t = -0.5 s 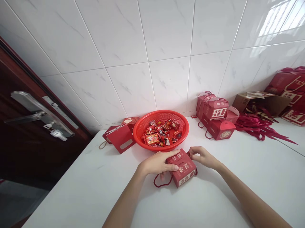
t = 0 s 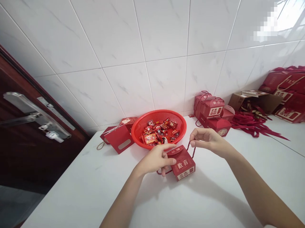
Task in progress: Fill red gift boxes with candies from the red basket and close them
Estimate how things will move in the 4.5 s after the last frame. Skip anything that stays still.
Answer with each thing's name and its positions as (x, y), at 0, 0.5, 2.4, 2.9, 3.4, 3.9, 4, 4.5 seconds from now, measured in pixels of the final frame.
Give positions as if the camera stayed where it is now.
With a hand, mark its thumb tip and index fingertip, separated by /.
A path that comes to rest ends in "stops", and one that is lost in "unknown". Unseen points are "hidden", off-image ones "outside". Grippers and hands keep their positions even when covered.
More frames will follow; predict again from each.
red gift box with red cord handles: (181, 163) (184, 162) (234, 126) (237, 125) stops
tall red gift box with window: (120, 139) (120, 139) (120, 139) (122, 140) (118, 144) (148, 164) (159, 168) (162, 172)
left hand: (179, 162)/(176, 146) (182, 160)/(179, 132) (164, 140)/(165, 139) (122, 128)/(123, 124) (102, 129)/(103, 132) (142, 140)/(140, 147) (153, 144)/(151, 152) (153, 137)/(155, 146)
right hand: (189, 143)/(192, 143) (180, 149)/(185, 152) (227, 117)/(229, 116) (201, 141)/(201, 144) (198, 147)/(197, 148) (196, 148)/(195, 150) (195, 148)/(194, 151) (193, 149)/(192, 152)

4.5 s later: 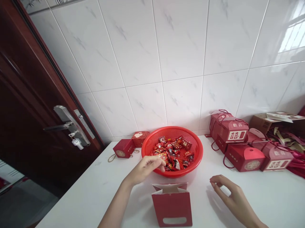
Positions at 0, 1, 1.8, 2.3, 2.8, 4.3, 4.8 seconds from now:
left hand: (164, 160)/(166, 171) (172, 176)/(171, 168) (172, 173)/(176, 175) (178, 173)/(183, 166) (180, 173)/(176, 176) (173, 139)/(173, 147) (174, 140)/(173, 144)
right hand: (213, 182)/(211, 185) (180, 173)/(175, 162) (173, 146)/(182, 144) (175, 139)/(181, 140) unknown

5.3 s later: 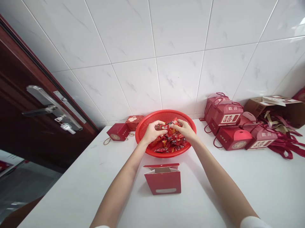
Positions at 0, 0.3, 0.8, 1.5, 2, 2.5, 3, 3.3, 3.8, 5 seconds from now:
bunch of red wrapped candies: (174, 125) (174, 125) (175, 125) (177, 120) (172, 125) (182, 123) (182, 123) (181, 124) (178, 125) (181, 125)
left hand: (169, 132)/(165, 126) (169, 132)/(166, 126) (167, 130)/(165, 124) (161, 126)/(163, 126) (173, 132)/(172, 128) (167, 136)/(168, 135) (171, 140)/(172, 135) (169, 126)/(170, 122) (168, 120)/(170, 117) (166, 136)/(165, 136)
right hand: (170, 125)/(172, 126) (169, 128)/(174, 127) (170, 128)/(174, 126) (175, 122)/(177, 120) (170, 125)/(172, 124) (180, 116)/(180, 117) (181, 118)/(183, 119) (179, 119)/(181, 119) (174, 122)/(176, 121) (178, 119)/(180, 120)

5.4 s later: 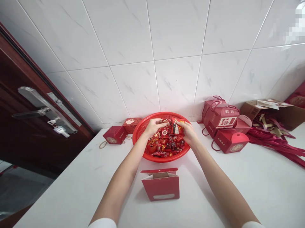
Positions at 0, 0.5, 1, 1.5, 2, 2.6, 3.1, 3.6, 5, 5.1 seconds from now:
tall red gift box with window: (161, 186) (161, 186) (161, 186) (164, 184) (166, 176) stops
bunch of red wrapped candies: (178, 127) (176, 126) (176, 137) (191, 162) (179, 163) (173, 160) (173, 157) (172, 163) (163, 161) (164, 158)
left hand: (170, 124)/(168, 123) (169, 123)/(164, 123) (157, 136)/(153, 132) (153, 179)/(160, 178) (156, 170)/(162, 162) (159, 178)/(165, 157) (158, 179)/(165, 158) (158, 179)/(165, 159) (158, 181)/(165, 160) (158, 182)/(165, 160)
right hand: (175, 122)/(177, 122) (175, 120)/(174, 120) (173, 127)/(169, 127) (182, 154)/(179, 144) (169, 158)/(172, 156) (167, 157)/(167, 157) (170, 157)/(169, 155) (169, 164)/(169, 164) (158, 163)/(158, 162) (159, 160)/(159, 158)

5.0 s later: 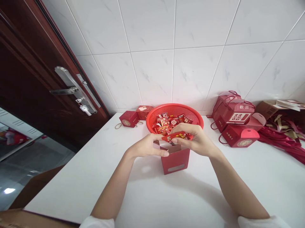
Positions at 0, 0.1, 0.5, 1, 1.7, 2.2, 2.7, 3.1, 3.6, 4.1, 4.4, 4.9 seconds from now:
tall red gift box with window: (174, 158) (174, 158) (175, 158) (175, 158) (175, 159) (173, 152) (175, 150) (183, 147) outside (265, 135) stops
bunch of red wrapped candies: (177, 137) (179, 136) (175, 144) (177, 150) (175, 158) (173, 164) (176, 162) (185, 158) (289, 129) hidden hidden hidden
left hand: (170, 155)/(177, 140) (170, 156)/(176, 141) (170, 158)/(177, 142) (170, 160)/(176, 138) (169, 156)/(176, 138) (168, 138)/(170, 125) (163, 132)/(161, 133) (166, 137)/(167, 133) (167, 132)/(167, 132) (168, 135)/(168, 135) stops
right hand: (174, 139)/(173, 138) (175, 136)/(174, 135) (173, 145)/(172, 146) (178, 151)/(174, 154) (173, 152)/(169, 154) (182, 133)/(178, 125) (183, 126)/(180, 133) (188, 127)/(187, 129) outside (271, 125)/(275, 133) (269, 129)/(275, 134) (270, 130)/(275, 133)

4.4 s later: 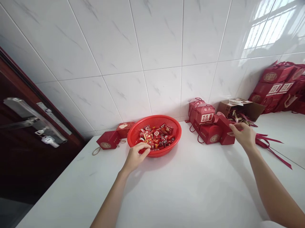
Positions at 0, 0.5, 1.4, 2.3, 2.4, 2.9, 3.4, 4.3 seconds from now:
small red gift box with twine handles: (108, 140) (108, 140) (108, 140) (103, 132) (99, 127) (152, 150) (169, 162) (169, 174)
left hand: (149, 149)/(151, 149) (150, 149)/(151, 149) (149, 148)/(151, 147) (97, 132)/(95, 133) (86, 129)/(97, 131) (139, 136)/(149, 138) (150, 149)/(154, 150) (167, 200)/(162, 202)
right hand: (227, 124)/(231, 127) (227, 125)/(231, 127) (187, 164)/(192, 171) (181, 171)/(184, 178) (178, 169)/(180, 173) (152, 162)/(157, 135) (176, 139)/(182, 148) (168, 153)/(177, 155)

